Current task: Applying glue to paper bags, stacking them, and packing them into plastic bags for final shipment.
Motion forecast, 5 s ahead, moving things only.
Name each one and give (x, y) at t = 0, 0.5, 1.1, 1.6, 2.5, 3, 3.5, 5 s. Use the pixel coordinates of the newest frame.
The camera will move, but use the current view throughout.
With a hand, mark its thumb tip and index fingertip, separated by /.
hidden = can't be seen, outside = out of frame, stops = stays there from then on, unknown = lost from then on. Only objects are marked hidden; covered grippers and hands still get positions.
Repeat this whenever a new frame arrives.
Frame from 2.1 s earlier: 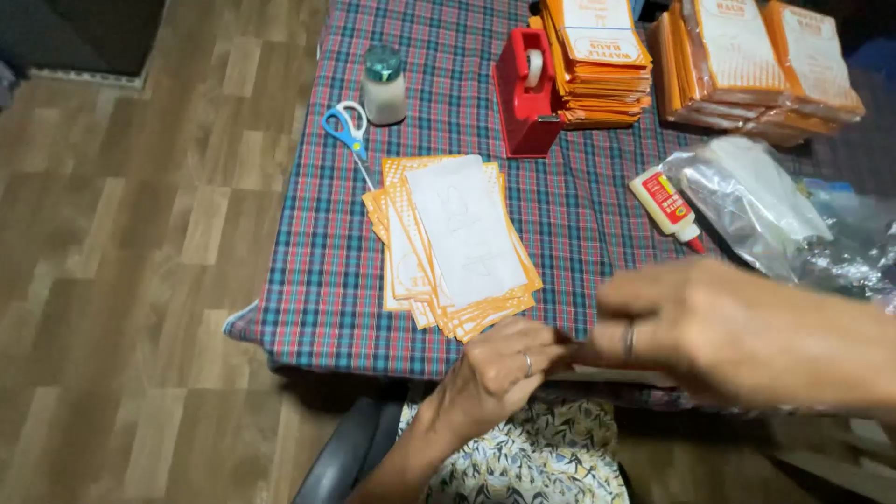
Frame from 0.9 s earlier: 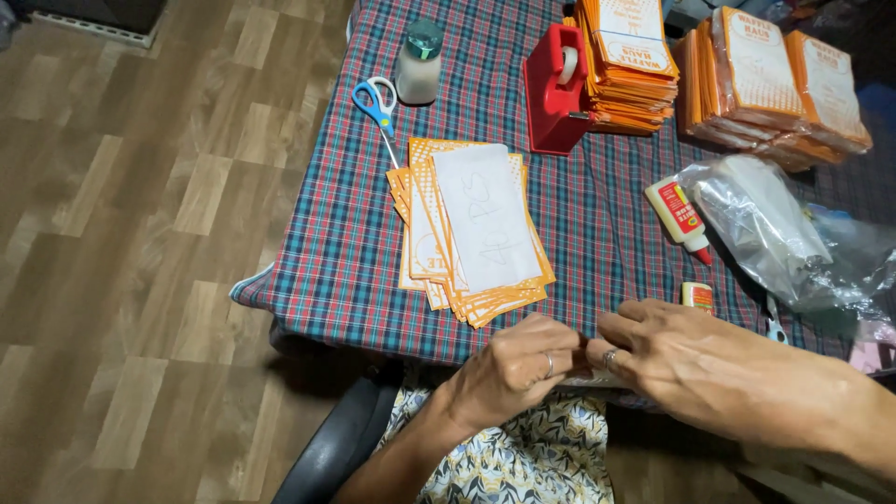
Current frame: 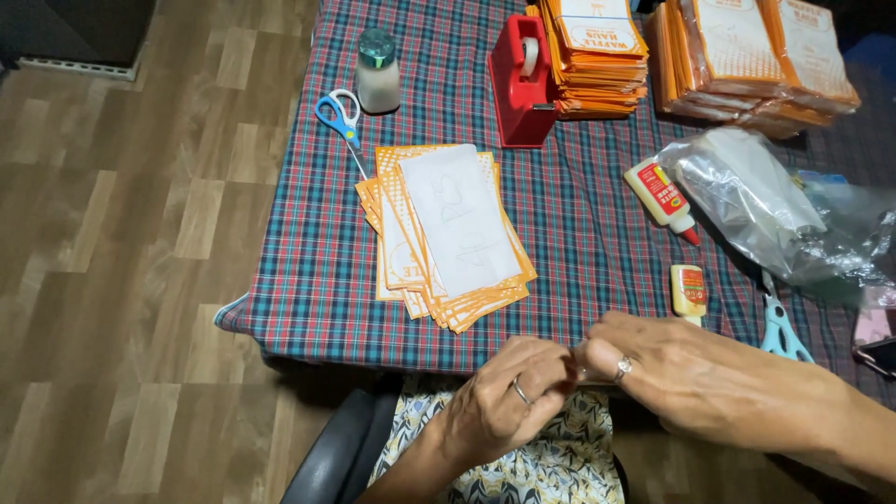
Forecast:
plastic-wrapped bundle of orange and white paper bags: (588, 381) (599, 393) (636, 418) (637, 345) (688, 343) (675, 336) (676, 335) (670, 323)
left hand: (564, 382)/(572, 370) (567, 407)/(566, 415) (578, 401)/(595, 377) (584, 333)/(592, 286) (680, 362)/(667, 334) (673, 343)/(660, 338) (650, 329)/(652, 318) (660, 331)/(674, 306)
right hand: (602, 373)/(622, 392) (590, 395)/(602, 371) (579, 379)/(593, 355) (701, 367)/(693, 337) (726, 366)/(698, 350) (690, 344)/(689, 339) (693, 352)/(697, 332) (668, 324)/(665, 312)

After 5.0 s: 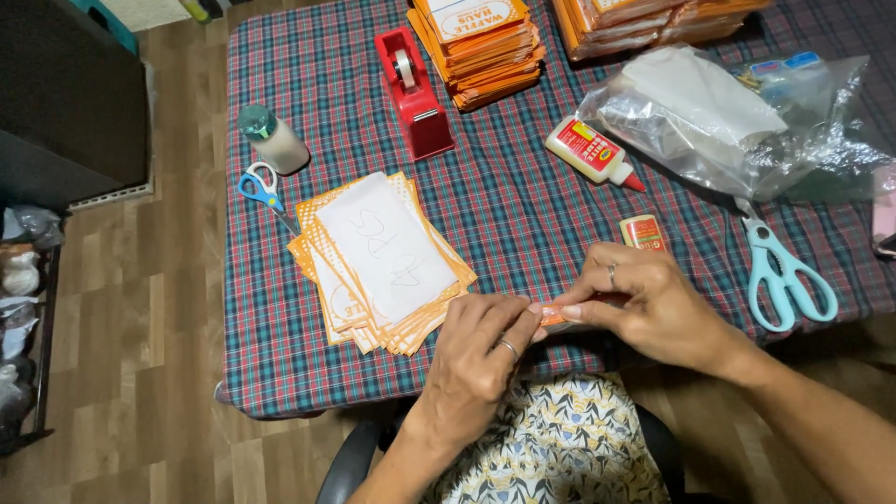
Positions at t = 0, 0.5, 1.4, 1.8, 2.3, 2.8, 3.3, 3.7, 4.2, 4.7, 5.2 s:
plastic-wrapped bundle of orange and white paper bags: (554, 318) (556, 328) (557, 346) (550, 338) (556, 334) (545, 327) (539, 342) (538, 336) (527, 322) (520, 321) (518, 320)
left hand: (542, 330)/(538, 306) (546, 341)/(544, 323) (538, 297)/(538, 294) (528, 281)/(511, 305) (534, 282)/(528, 291) (530, 341)/(527, 325) (527, 361)/(526, 347) (508, 363)/(516, 355) (490, 352)/(508, 346) (475, 361)/(502, 348) (483, 353)/(506, 343)
right hand: (563, 316)/(557, 303) (567, 346)/(561, 318) (559, 299)/(555, 295) (529, 389)/(534, 285) (572, 304)/(558, 259) (564, 334)/(558, 302) (551, 364)/(554, 342) (448, 100)/(447, 107) (411, 101)/(423, 105) (419, 124)/(423, 129) (418, 138)/(422, 142)

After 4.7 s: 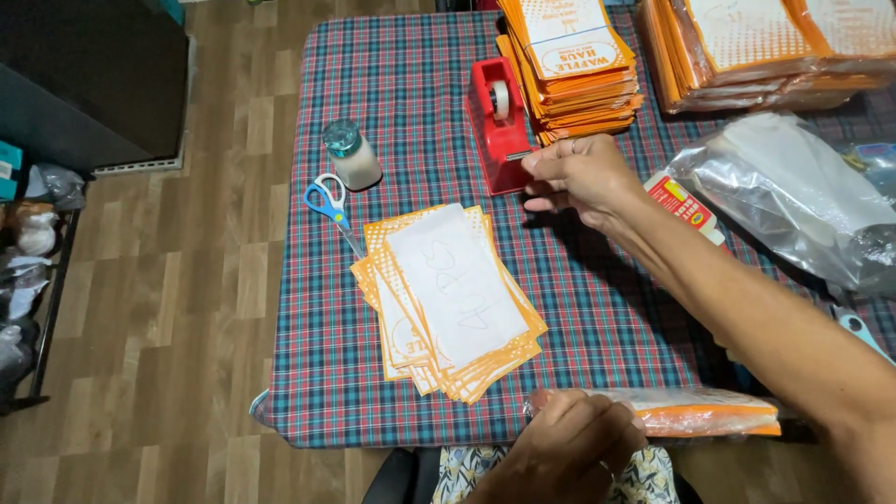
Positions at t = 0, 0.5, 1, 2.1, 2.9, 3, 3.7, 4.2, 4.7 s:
plastic-wrapped bundle of orange and white paper bags: (655, 414) (653, 413) (654, 411) (665, 423) (635, 441) (630, 441) (645, 464) (650, 474) (668, 462)
left hand: (596, 449)/(633, 442) (609, 444)/(636, 437) (593, 440)/(633, 442) (633, 440)/(635, 425) (619, 417)/(625, 413) (617, 416)/(623, 412) (647, 468)/(634, 468) (637, 470)/(601, 487) (671, 473)/(650, 467)
right hand: (522, 163)/(525, 168) (517, 177)/(520, 181) (521, 177)/(521, 180) (588, 204)/(593, 200) (655, 445)/(652, 429) (656, 443)/(648, 426) (643, 455)/(667, 448) (665, 471)/(667, 466) (689, 472)/(705, 436)

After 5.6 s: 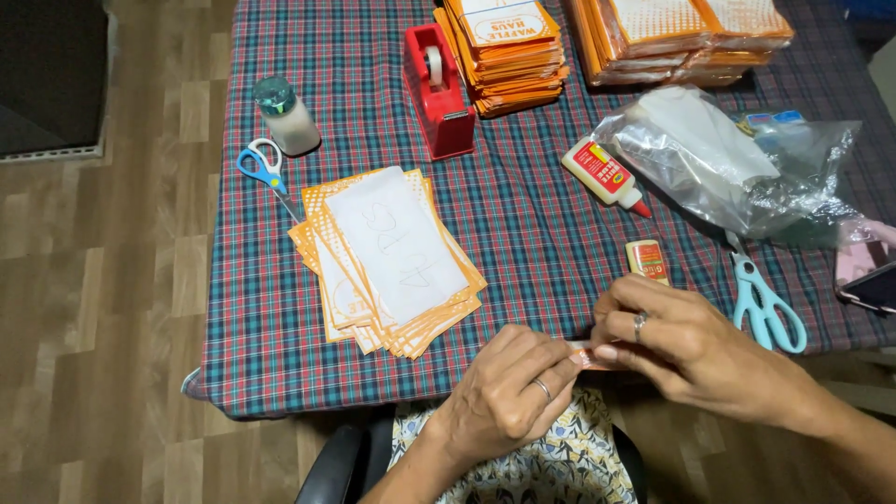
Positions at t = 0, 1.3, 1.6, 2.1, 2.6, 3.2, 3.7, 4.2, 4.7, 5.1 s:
plastic-wrapped bundle of orange and white paper bags: (588, 356) (630, 354) (636, 362) (642, 350) (599, 349) (588, 349) (592, 341) (591, 335) (589, 337) (587, 324)
left hand: (580, 368)/(580, 357) (560, 358)/(597, 334) (635, 369)/(644, 356) (634, 360)/(641, 354) (631, 361)/(630, 360) (640, 382)/(621, 381) (634, 373)/(611, 370) (629, 358)/(618, 363) (630, 372)/(623, 357) (623, 323)/(608, 354)
right hand: (596, 352)/(605, 350) (669, 369)/(661, 343) (663, 387)/(672, 357) (665, 385)/(664, 359) (631, 246)/(623, 239) (446, 104)/(449, 107) (456, 122)/(456, 124) (450, 131)/(448, 131) (448, 129)/(467, 113) (525, 136)/(523, 126)

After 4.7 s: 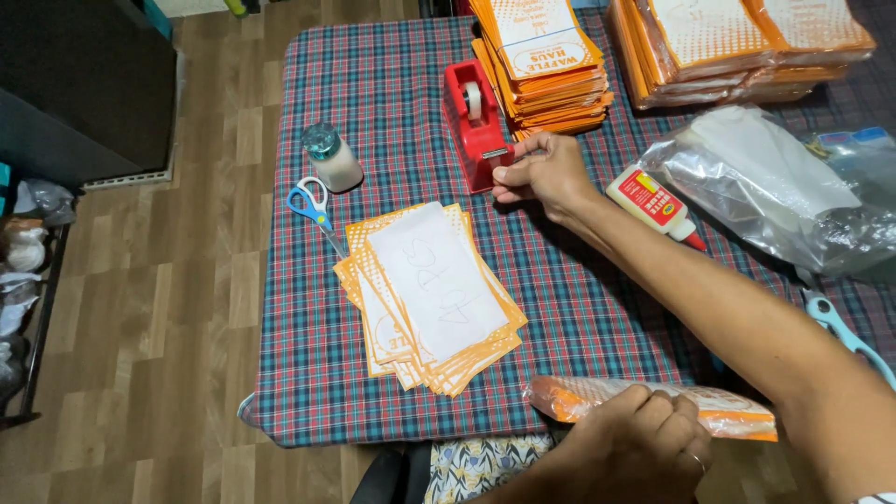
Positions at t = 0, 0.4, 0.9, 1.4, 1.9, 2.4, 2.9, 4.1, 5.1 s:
plastic-wrapped bundle of orange and white paper bags: (652, 406) (652, 401) (690, 435) (683, 441) (671, 432) (674, 432) (677, 436) (663, 447) (713, 408)
left hand: (702, 454)/(692, 432) (695, 405)/(677, 438) (677, 426)/(693, 431) (646, 417)/(638, 426) (645, 418)/(643, 416) (655, 417)/(623, 424) (684, 408)/(640, 424) (731, 496)/(716, 466) (646, 386)/(641, 353)
right hand: (495, 173)/(514, 155) (577, 182)/(576, 174) (782, 488)/(735, 438) (739, 480)/(663, 409) (758, 476)/(638, 392) (725, 454)/(641, 384) (745, 462)/(644, 397) (710, 432)/(669, 401) (738, 407)/(715, 335)

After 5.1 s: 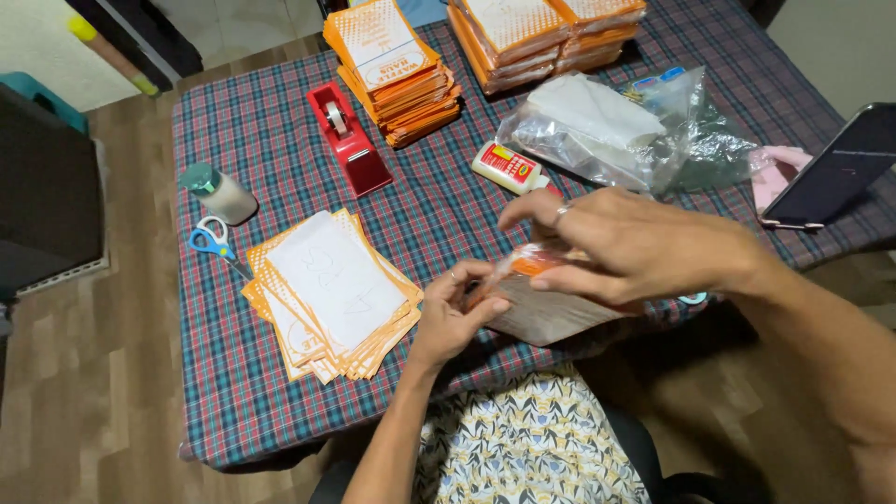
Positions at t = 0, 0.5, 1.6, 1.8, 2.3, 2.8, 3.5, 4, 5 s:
plastic-wrapped bundle of orange and white paper bags: (543, 297) (518, 284) (518, 302) (537, 290) (539, 304) (541, 305) (538, 294) (542, 291) (536, 298)
left hand: (506, 301)/(499, 277) (496, 295)/(471, 251) (502, 281)/(496, 286) (510, 284)/(506, 284) (525, 288)/(513, 296) (529, 289)/(523, 293) (528, 278)/(512, 291) (528, 278)/(509, 293) (528, 275)/(527, 280)
right hand: (537, 281)/(508, 231) (555, 304)/(531, 230) (519, 287)/(504, 250) (555, 282)/(543, 280) (562, 291)/(548, 281) (542, 287)/(558, 271) (556, 296)/(548, 272) (561, 269)/(551, 257) (541, 275)/(564, 258)

